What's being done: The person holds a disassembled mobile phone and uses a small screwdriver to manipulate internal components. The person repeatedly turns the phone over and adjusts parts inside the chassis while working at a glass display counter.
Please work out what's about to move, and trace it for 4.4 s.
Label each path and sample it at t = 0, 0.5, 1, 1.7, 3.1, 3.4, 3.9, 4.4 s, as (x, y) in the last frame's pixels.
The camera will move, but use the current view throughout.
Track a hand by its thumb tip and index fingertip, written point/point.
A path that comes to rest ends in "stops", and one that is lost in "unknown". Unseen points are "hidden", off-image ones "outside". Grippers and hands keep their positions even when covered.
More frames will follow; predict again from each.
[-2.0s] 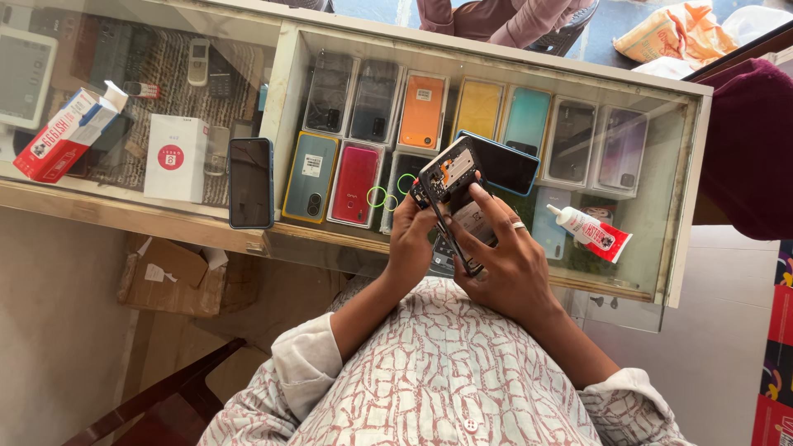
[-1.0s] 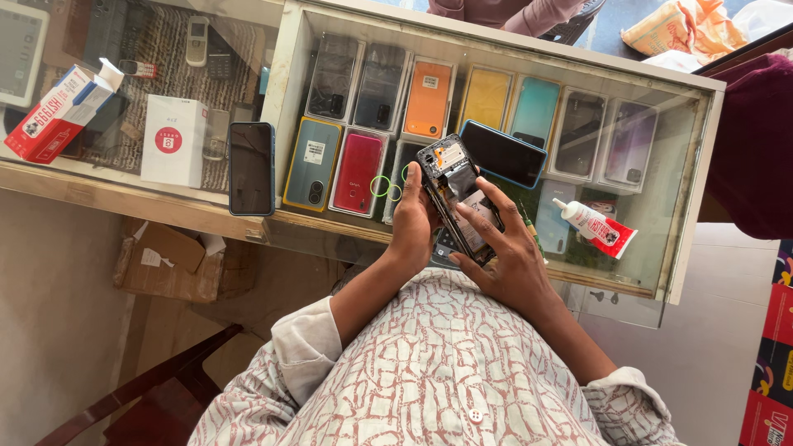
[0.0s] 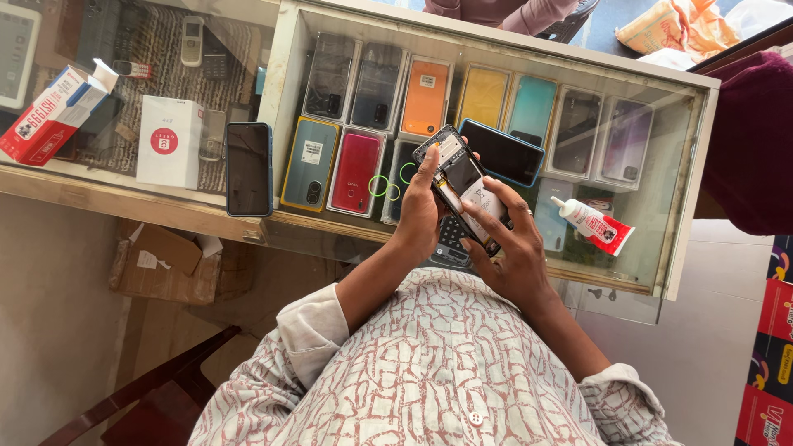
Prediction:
left hand: (428, 150)/(461, 142) (436, 151)/(464, 141) (439, 153)/(464, 140) (452, 153)/(471, 144) (450, 145)/(472, 141) (426, 132)/(474, 134) (418, 134)/(469, 134) (416, 129)/(460, 124)
right hand: (463, 240)/(466, 203) (462, 238)/(481, 191) (468, 237)/(464, 203) (470, 232)/(465, 200) (476, 216)/(503, 169) (475, 213)/(497, 169) (468, 220)/(488, 177) (459, 226)/(473, 182)

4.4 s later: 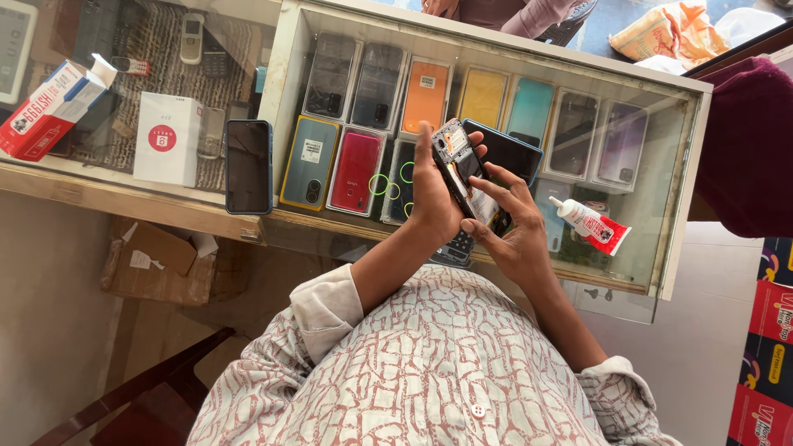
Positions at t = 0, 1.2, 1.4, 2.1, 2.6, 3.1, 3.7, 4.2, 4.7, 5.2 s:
disassembled black smartphone: (470, 181) (474, 193) (474, 195) (476, 199) (478, 203) (476, 203) (476, 208) stops
left hand: (416, 129)/(460, 125) (465, 147)/(465, 129) (469, 149)/(468, 131) (480, 156)/(476, 132) (479, 158)/(477, 135) (478, 157)/(478, 128) (484, 159)/(486, 137) (481, 161)/(486, 143) (475, 160)/(477, 139) (477, 160)/(479, 139)
right hand: (458, 225)/(473, 182) (475, 206)/(476, 203) (474, 209)/(475, 204) (477, 214)/(478, 211) (481, 213)/(482, 211) (480, 217)/(480, 209) (484, 217)/(481, 210) (480, 218)/(478, 212) (475, 220)/(476, 211) (471, 220)/(473, 218)

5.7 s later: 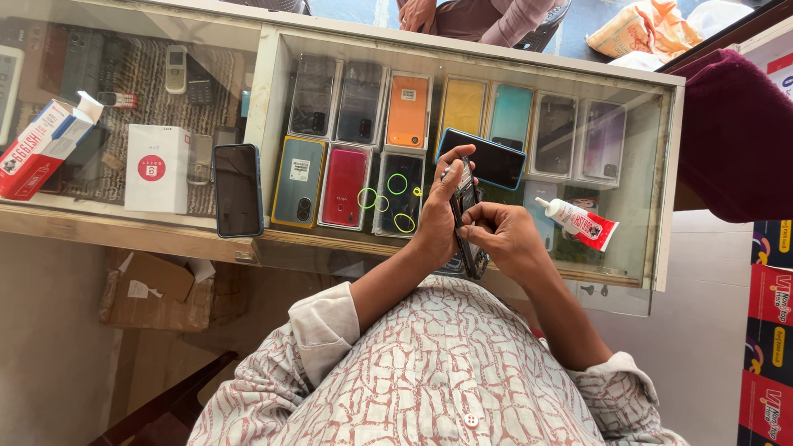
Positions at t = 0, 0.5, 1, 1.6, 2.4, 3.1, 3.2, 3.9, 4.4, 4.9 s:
disassembled black smartphone: (465, 216) (466, 206) (465, 201) (467, 217) (461, 241) (469, 259) (473, 264) (459, 233) (454, 212) (446, 208)
left hand: (456, 163)/(469, 149) (445, 178)/(458, 145) (437, 175)/(456, 142) (435, 175)/(465, 139) (445, 201)/(453, 202) (458, 246)/(461, 233) (462, 254)/(467, 235) (417, 198)/(431, 194) (405, 181)/(413, 164) (395, 190)/(396, 185)
right hand: (462, 231)/(464, 230) (458, 235)/(462, 225) (450, 237)/(453, 222) (460, 231)/(479, 189) (503, 217)/(485, 211) (500, 230)/(493, 219) (507, 240)/(499, 229) (488, 224)/(482, 230) (494, 222)/(491, 220) (467, 236)/(482, 225)

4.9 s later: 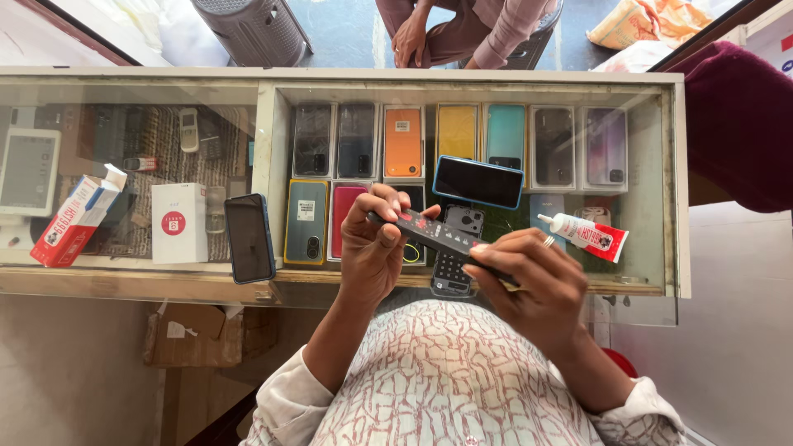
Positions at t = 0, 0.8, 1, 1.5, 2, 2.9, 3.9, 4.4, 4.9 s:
disassembled black smartphone: (442, 240) (441, 236) (441, 236) (444, 239) (452, 240) (451, 256) (447, 219) stops
left hand: (391, 228)/(392, 222) (398, 245)/(398, 232) (397, 242)/(395, 229) (371, 216)/(382, 216) (381, 210)/(399, 214) (437, 251)/(448, 241) (392, 178)/(423, 192) (387, 174)/(415, 182) (379, 183)/(413, 189)
right hand: (466, 265)/(479, 254) (485, 260)/(495, 250) (483, 255)/(492, 249) (509, 265)/(521, 255) (498, 265)/(513, 252) (479, 284)/(494, 258) (482, 264)/(491, 249) (487, 274)/(499, 260) (487, 269)/(500, 252)

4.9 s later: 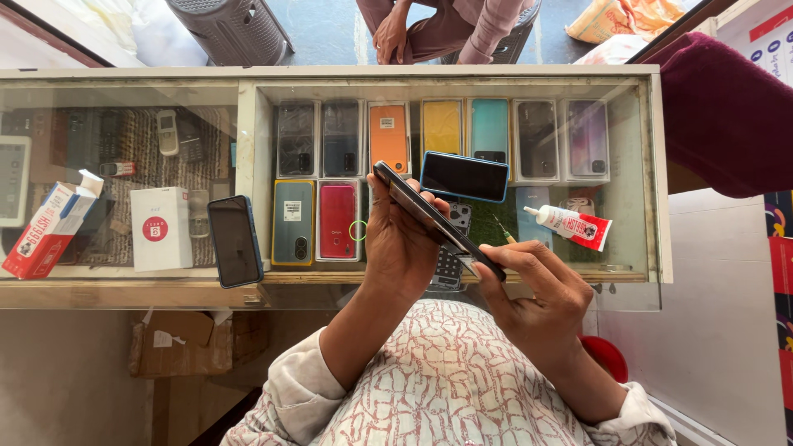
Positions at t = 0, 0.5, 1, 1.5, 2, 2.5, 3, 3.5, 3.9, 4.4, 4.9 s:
disassembled black smartphone: (436, 219) (471, 283) (453, 262) (451, 259) (448, 263) (465, 293) (476, 287) (482, 287) (486, 290) (476, 288) (465, 280)
left hand: (366, 180)/(401, 186) (390, 213)/(479, 252) (451, 223)/(464, 226) (447, 228)/(452, 219) (446, 232)/(456, 220) (467, 248)/(479, 291) (475, 246)/(482, 278) (480, 250)/(493, 265) (484, 252)/(500, 267) (479, 256)/(486, 250) (474, 247)/(479, 248)
right hand: (477, 262)/(489, 245) (521, 264)/(516, 251) (511, 227)/(512, 204) (480, 262)/(470, 256) (478, 263)/(469, 260) (493, 263)/(501, 255) (496, 274)/(495, 260) (505, 263)/(506, 253) (503, 268)/(511, 254) (511, 279)/(508, 265) (506, 266)/(513, 254)

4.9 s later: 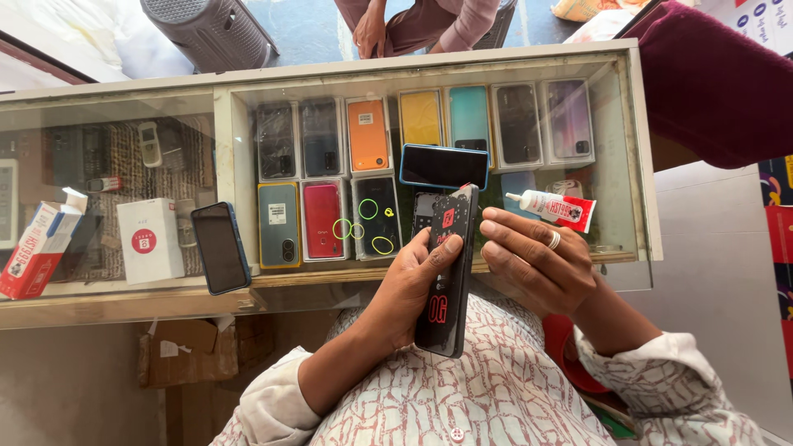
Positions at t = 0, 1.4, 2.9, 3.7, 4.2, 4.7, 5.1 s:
disassembled black smartphone: (449, 271) (415, 225) (405, 222) (424, 238) (439, 252) (431, 258) (443, 253)
left hand: (453, 238)/(462, 238) (429, 235)/(406, 210) (375, 212)/(395, 205) (369, 194)/(465, 184) (393, 209)/(453, 221) (425, 246)/(447, 243) (436, 235)/(453, 233)
right hand: (486, 254)/(491, 242) (447, 244)/(456, 238) (438, 254)/(451, 247) (457, 270)/(501, 222) (467, 231)/(463, 198) (453, 237)/(448, 214) (464, 235)/(453, 217)

